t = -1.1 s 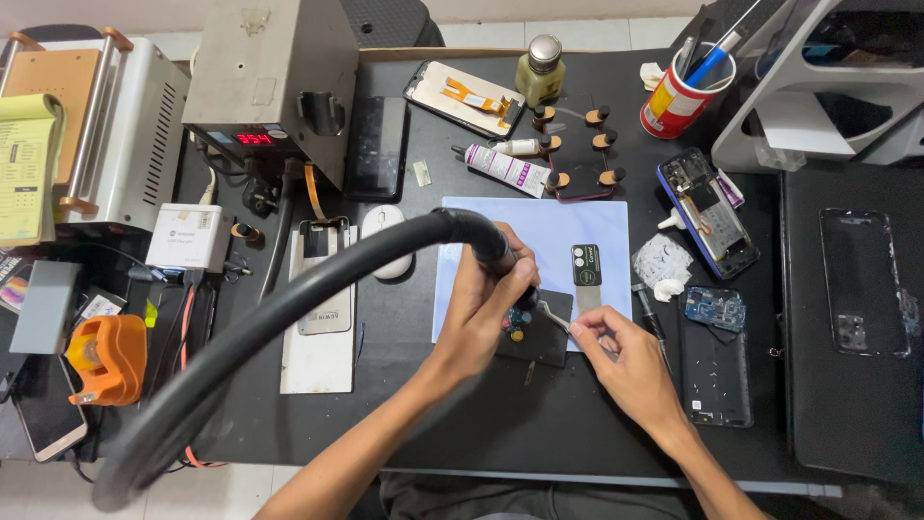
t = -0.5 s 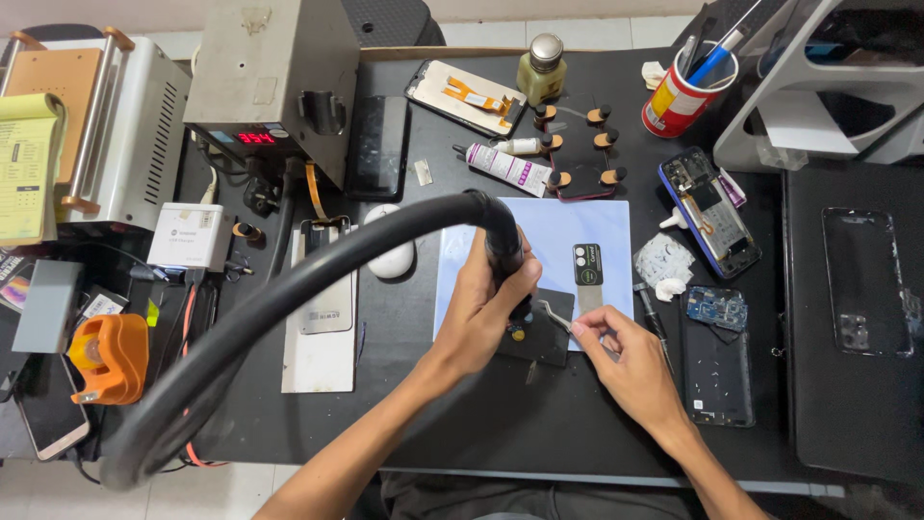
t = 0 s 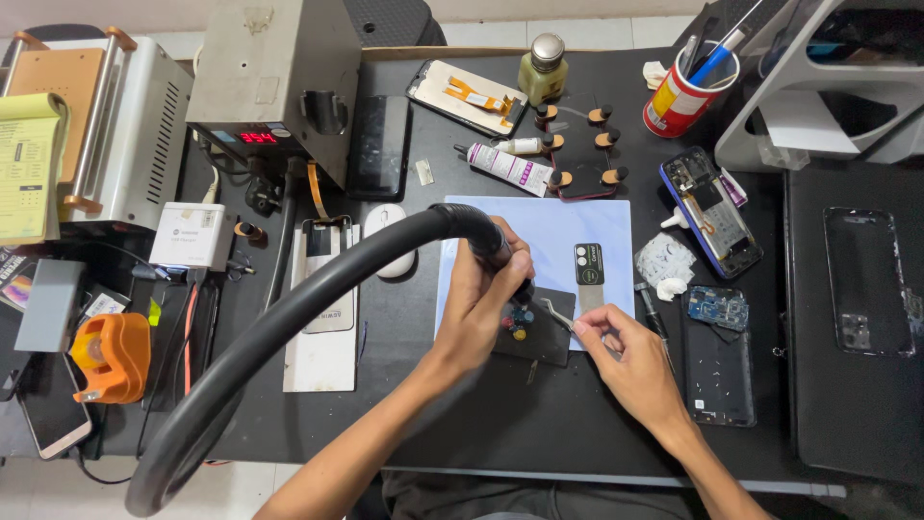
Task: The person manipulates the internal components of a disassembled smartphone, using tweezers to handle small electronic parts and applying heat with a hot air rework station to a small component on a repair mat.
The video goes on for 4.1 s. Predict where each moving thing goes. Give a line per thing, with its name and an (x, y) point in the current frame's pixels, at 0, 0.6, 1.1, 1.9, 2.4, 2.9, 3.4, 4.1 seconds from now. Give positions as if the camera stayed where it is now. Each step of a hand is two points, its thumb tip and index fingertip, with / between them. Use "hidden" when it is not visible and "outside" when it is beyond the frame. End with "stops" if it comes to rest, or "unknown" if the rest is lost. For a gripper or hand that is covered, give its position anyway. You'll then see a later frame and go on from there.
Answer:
black hot air gun with hose: (491, 243) (494, 264) (494, 270) (482, 270) (505, 265) (486, 275) (488, 265) (492, 262)
left hand: (526, 261)/(517, 243) (523, 297)/(516, 286) (525, 301)/(519, 287) (521, 284)/(509, 266) (539, 302)/(526, 297) (529, 290)/(520, 274) stops

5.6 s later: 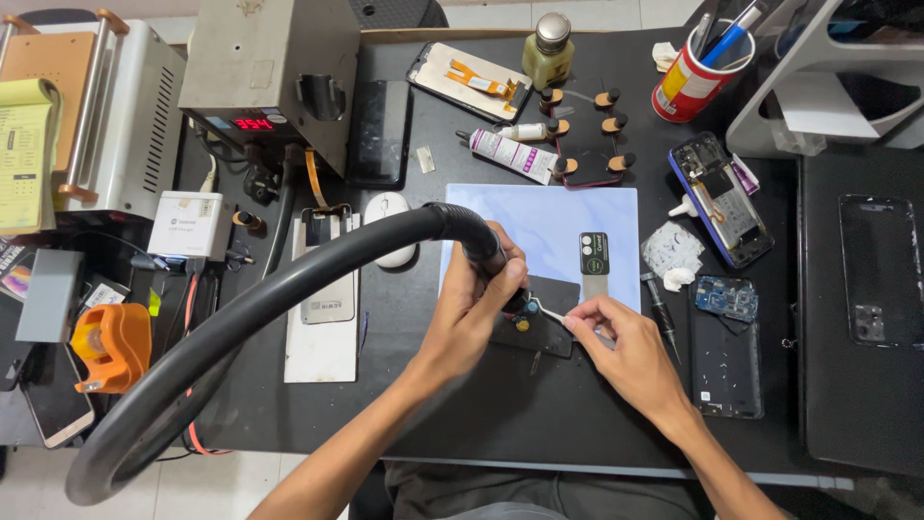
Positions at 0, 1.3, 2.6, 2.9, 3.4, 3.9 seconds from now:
curved metal tweezers: (564, 321) (589, 307) (607, 305) (602, 300) (597, 299) (578, 315)
left hand: (518, 268)/(511, 248) (529, 273)/(521, 256) (534, 276)/(525, 263) (530, 276)/(523, 256) (516, 263)/(508, 248) (523, 268)/(516, 254)
right hand: (571, 325)/(575, 318) (593, 308)/(597, 307) (596, 313)/(603, 294) (604, 305)/(602, 291) (600, 309)/(596, 291) (588, 318)/(589, 310)

